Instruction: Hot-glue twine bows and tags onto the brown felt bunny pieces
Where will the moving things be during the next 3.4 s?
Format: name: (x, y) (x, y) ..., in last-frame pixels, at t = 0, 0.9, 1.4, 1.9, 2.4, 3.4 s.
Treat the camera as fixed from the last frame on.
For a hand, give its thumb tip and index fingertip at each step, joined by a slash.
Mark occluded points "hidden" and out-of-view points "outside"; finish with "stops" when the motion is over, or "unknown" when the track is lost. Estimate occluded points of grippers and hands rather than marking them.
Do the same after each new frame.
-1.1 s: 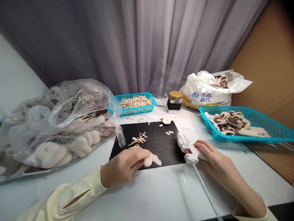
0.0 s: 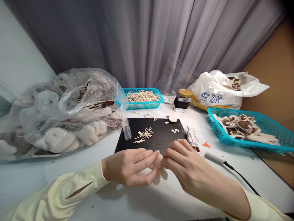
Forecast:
brown and cream felt bunny piece: (158, 168) (160, 167) (161, 158) (160, 157) (158, 152) (159, 160)
left hand: (152, 170)/(155, 170) (152, 168)/(156, 170) (155, 163)/(159, 159) (158, 162)/(159, 155) (156, 155)/(161, 148) (161, 160)/(160, 157)
right hand: (168, 166)/(166, 171) (171, 159)/(167, 169) (175, 154)/(170, 161) (168, 156)/(168, 161) (173, 154)/(172, 153) (173, 156)/(166, 162)

